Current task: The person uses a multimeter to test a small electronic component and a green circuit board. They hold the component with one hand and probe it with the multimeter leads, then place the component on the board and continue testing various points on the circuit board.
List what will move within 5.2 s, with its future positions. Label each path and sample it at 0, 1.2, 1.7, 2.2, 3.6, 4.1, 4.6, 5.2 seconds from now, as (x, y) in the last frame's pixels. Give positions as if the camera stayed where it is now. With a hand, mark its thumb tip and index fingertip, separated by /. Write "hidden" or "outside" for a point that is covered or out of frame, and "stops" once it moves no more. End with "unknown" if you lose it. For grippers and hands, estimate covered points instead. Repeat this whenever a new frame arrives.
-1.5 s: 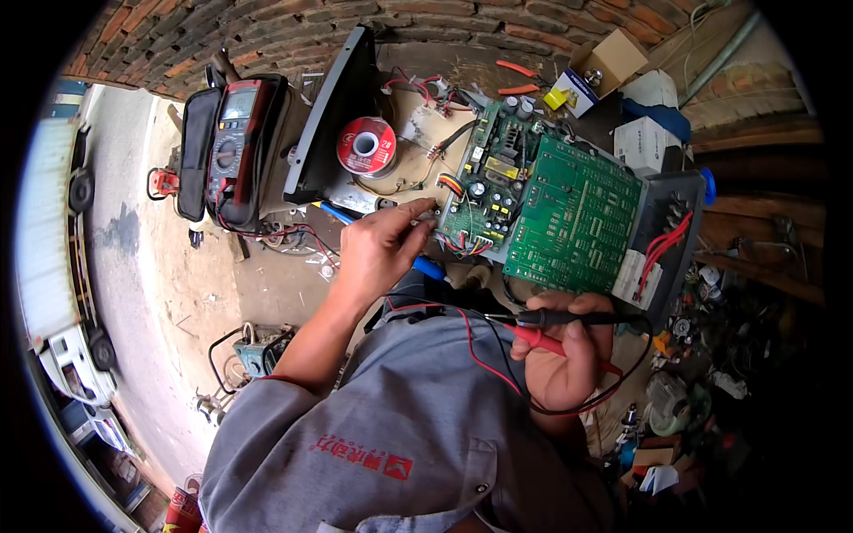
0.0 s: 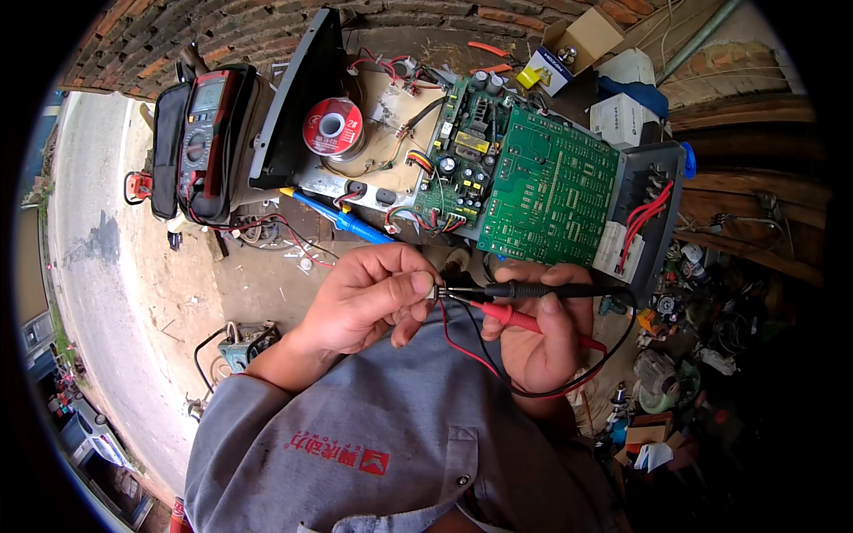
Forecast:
red and black multimeter probes: (530, 305) (523, 305) (517, 307) (620, 243) (589, 206) (588, 193) (597, 185) (588, 193)
small black transistor: (437, 290) (433, 298) (431, 302) (460, 292) (470, 259) (476, 254) (491, 254) (468, 238)
left hand: (421, 274)/(428, 288) (424, 279)/(433, 291) (419, 286)/(428, 297) (443, 276)/(450, 285) (460, 254)/(467, 260) (469, 252)/(476, 254) (483, 258)/(488, 262) (459, 232)/(467, 234)
right hand: (553, 299)/(551, 268) (548, 300)/(545, 273) (540, 303)/(539, 273) (625, 233)/(631, 206) (574, 186)/(576, 173) (573, 180)/(569, 168) (577, 172)/(571, 154) (569, 177)/(568, 162)

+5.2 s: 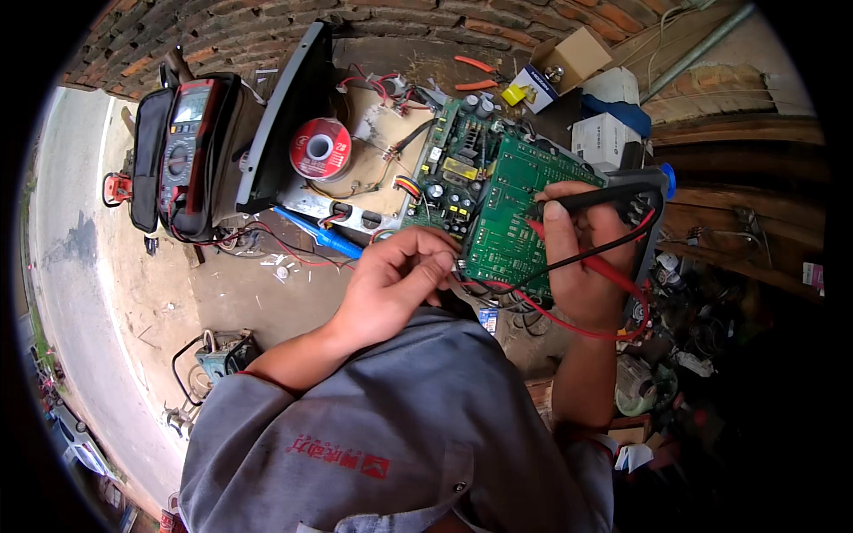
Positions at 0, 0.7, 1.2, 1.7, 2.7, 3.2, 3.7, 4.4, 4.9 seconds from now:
red and black multimeter probes: (573, 224) (561, 273) (551, 313) (564, 349) (569, 331) (645, 364) (652, 364) (562, 334) (544, 329)
green circuit board: (529, 213) (529, 213) (529, 213) (529, 213) (563, 219) (620, 230) (628, 232) (574, 233) (553, 219)
small black transistor: (454, 264) (458, 266) (438, 291) (452, 332) (513, 301) hidden hidden (479, 290) (450, 282)
left hand: (446, 259)/(453, 260) (439, 255)/(450, 260) (423, 282)/(434, 285) (434, 332)/(447, 321) (497, 303)/(508, 294) (533, 341)/(536, 325) (548, 345)/(552, 325) (467, 298)/(476, 278) (441, 286)/(448, 270)
right hand: (556, 208)/(556, 194) (578, 252)/(555, 236) (550, 303)/(534, 285) (564, 343)/(551, 327) (540, 300)/(574, 276) (615, 338)/(615, 311) (618, 346)/(619, 318) (542, 308)/(569, 291) (535, 302)/(558, 283)

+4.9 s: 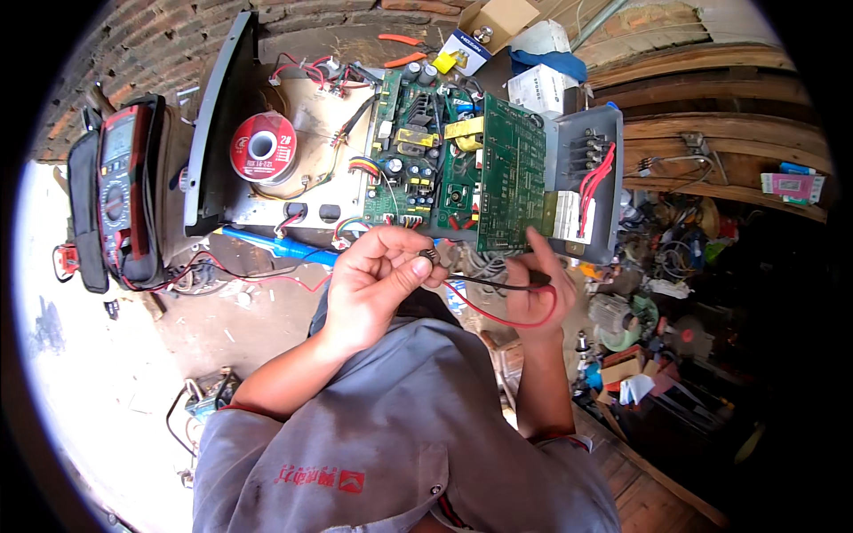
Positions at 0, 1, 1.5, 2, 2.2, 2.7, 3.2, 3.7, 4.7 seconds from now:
red and black multimeter probes: (530, 282) (501, 336) (579, 312) (540, 303) (527, 311) (513, 321) (507, 320) (500, 317) (492, 324)
small black transistor: (429, 257) (420, 290) (424, 298) (432, 332) (427, 347) (422, 361) (419, 361) (419, 357) (402, 363)
left hand: (421, 264)/(423, 246) (400, 298)/(401, 270) (410, 302)/(404, 282) (415, 337)/(421, 315) (410, 346)/(420, 327) (403, 359)/(415, 346) (399, 359)/(414, 343) (405, 359)/(422, 338) (384, 359)/(398, 343)
right hand: (514, 258)/(534, 234) (459, 350)/(461, 325) (568, 323)/(566, 290) (563, 289)/(541, 266) (542, 298)/(520, 275) (527, 308)/(508, 284) (520, 306)/(502, 286) (521, 302)/(499, 281) (508, 313)/(486, 290)

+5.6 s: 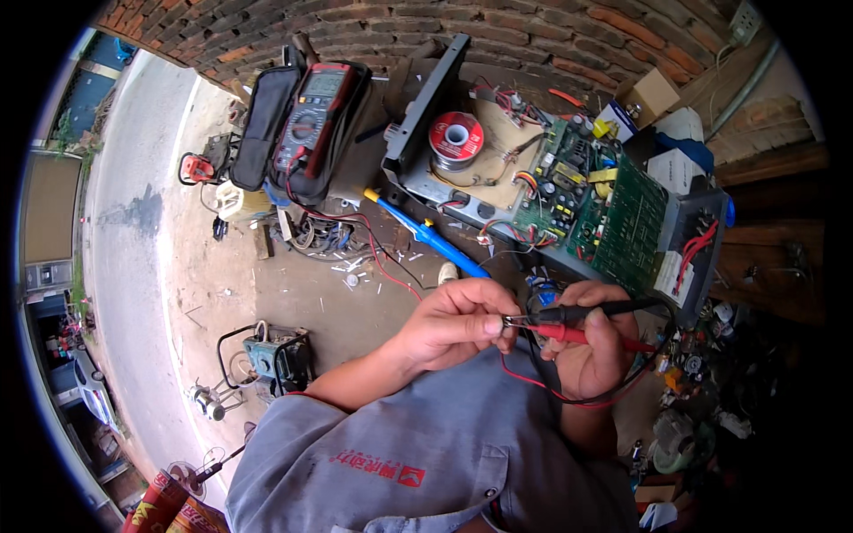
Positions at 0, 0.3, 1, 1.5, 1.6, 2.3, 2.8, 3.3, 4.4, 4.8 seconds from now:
red and black multimeter probes: (584, 324) (582, 321) (582, 316) (595, 314) (598, 315) (602, 322) (588, 344) (567, 343) (592, 342) (578, 345)
small black transistor: (508, 321) (506, 318) (505, 314) (488, 204) (492, 200) (499, 193) stops
small black transistor: hidden hidden hidden hidden hidden hidden (449, 236) (469, 294) (492, 318) (491, 352)
left hand: (491, 324)/(512, 313) (492, 321)/(508, 314) (491, 313)/(505, 309) (481, 209)/(476, 197) (485, 204)/(480, 193) (481, 188)/(482, 172) (446, 243)/(449, 230) (466, 300)/(467, 289) (474, 311)/(495, 315) (479, 339)/(494, 352)
right hand: (597, 314)/(585, 295) (597, 309)/(586, 292) (599, 307)/(588, 285) (611, 308)/(603, 287) (611, 309)/(602, 287) (610, 317)/(603, 297) (590, 346)/(595, 324) (553, 347)/(562, 327) (607, 339)/(603, 314) (589, 341)/(575, 320)

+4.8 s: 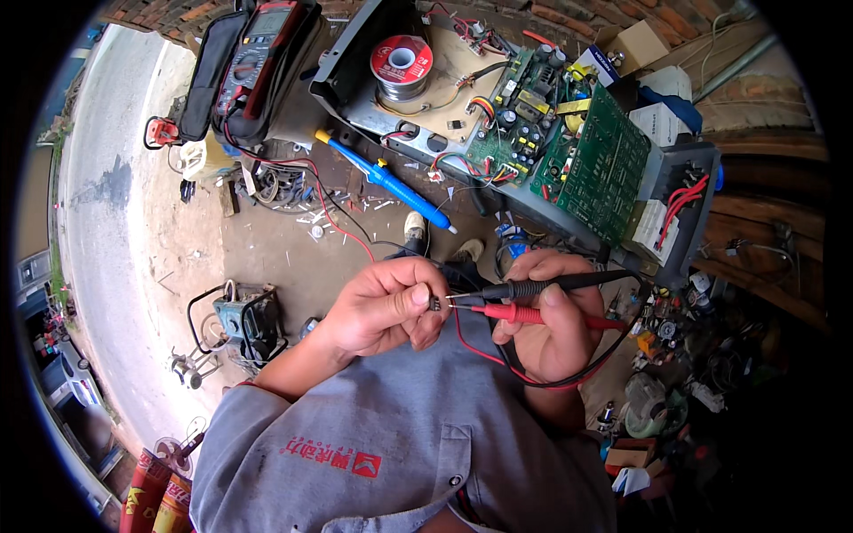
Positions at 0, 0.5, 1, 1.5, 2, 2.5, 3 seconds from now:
red and black multimeter probes: (540, 301) (528, 304) (528, 301) (526, 297) (533, 285) (547, 281) (520, 323)
small black transistor: (435, 304) (430, 307) (431, 304) (433, 300) (436, 289) (434, 258) (434, 252)
right hand: (553, 296)/(537, 271) (541, 294)/(525, 271) (540, 291)/(524, 268) (540, 286)/(526, 263) (548, 274)/(535, 250) (559, 276)/(551, 249) (511, 309)/(527, 285)

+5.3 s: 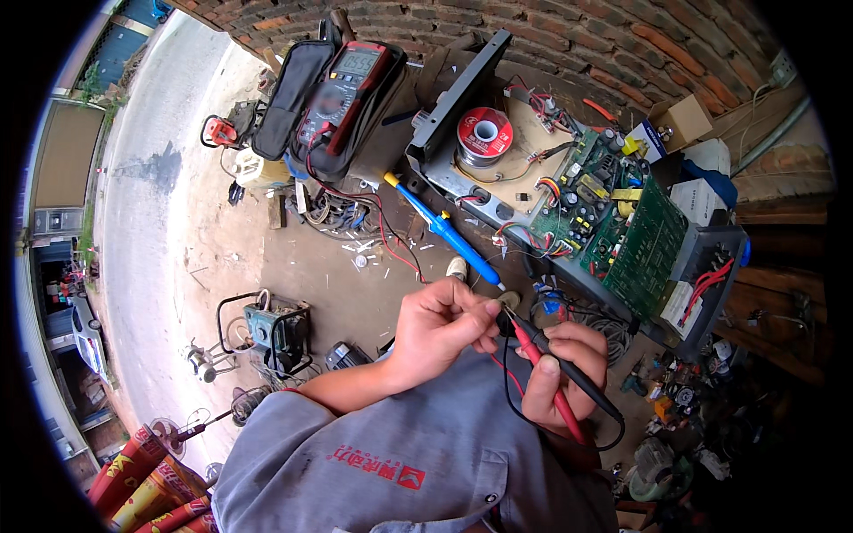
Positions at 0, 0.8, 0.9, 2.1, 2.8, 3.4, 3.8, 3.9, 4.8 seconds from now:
red and black multimeter probes: (553, 368) (555, 375) (556, 374) (594, 376) (617, 384) (484, 327) (410, 302) (405, 297) (411, 263)
small black transistor: (522, 197) (522, 197) (522, 197) (534, 202) (485, 340) (341, 247) (304, 220) (303, 215) (320, 211)
small black transistor: (504, 305) (501, 310) (498, 305) (523, 188) (523, 188) hidden hidden hidden hidden
left hand: (490, 307)/(485, 315) (486, 299)/(479, 309) (481, 291)/(474, 301) (520, 207)/(518, 190) (459, 323)/(482, 325) (360, 265)/(360, 248) (323, 241)/(330, 223) (323, 236)/(329, 219) (331, 215)/(350, 218)
right hand: (551, 354)/(564, 338) (548, 358)/(565, 344) (549, 358)/(567, 344) (586, 364)/(606, 348) (631, 381)/(631, 351) (493, 326)/(505, 301) (415, 300)/(438, 280) (410, 294)/(432, 276) (423, 256)/(431, 236)

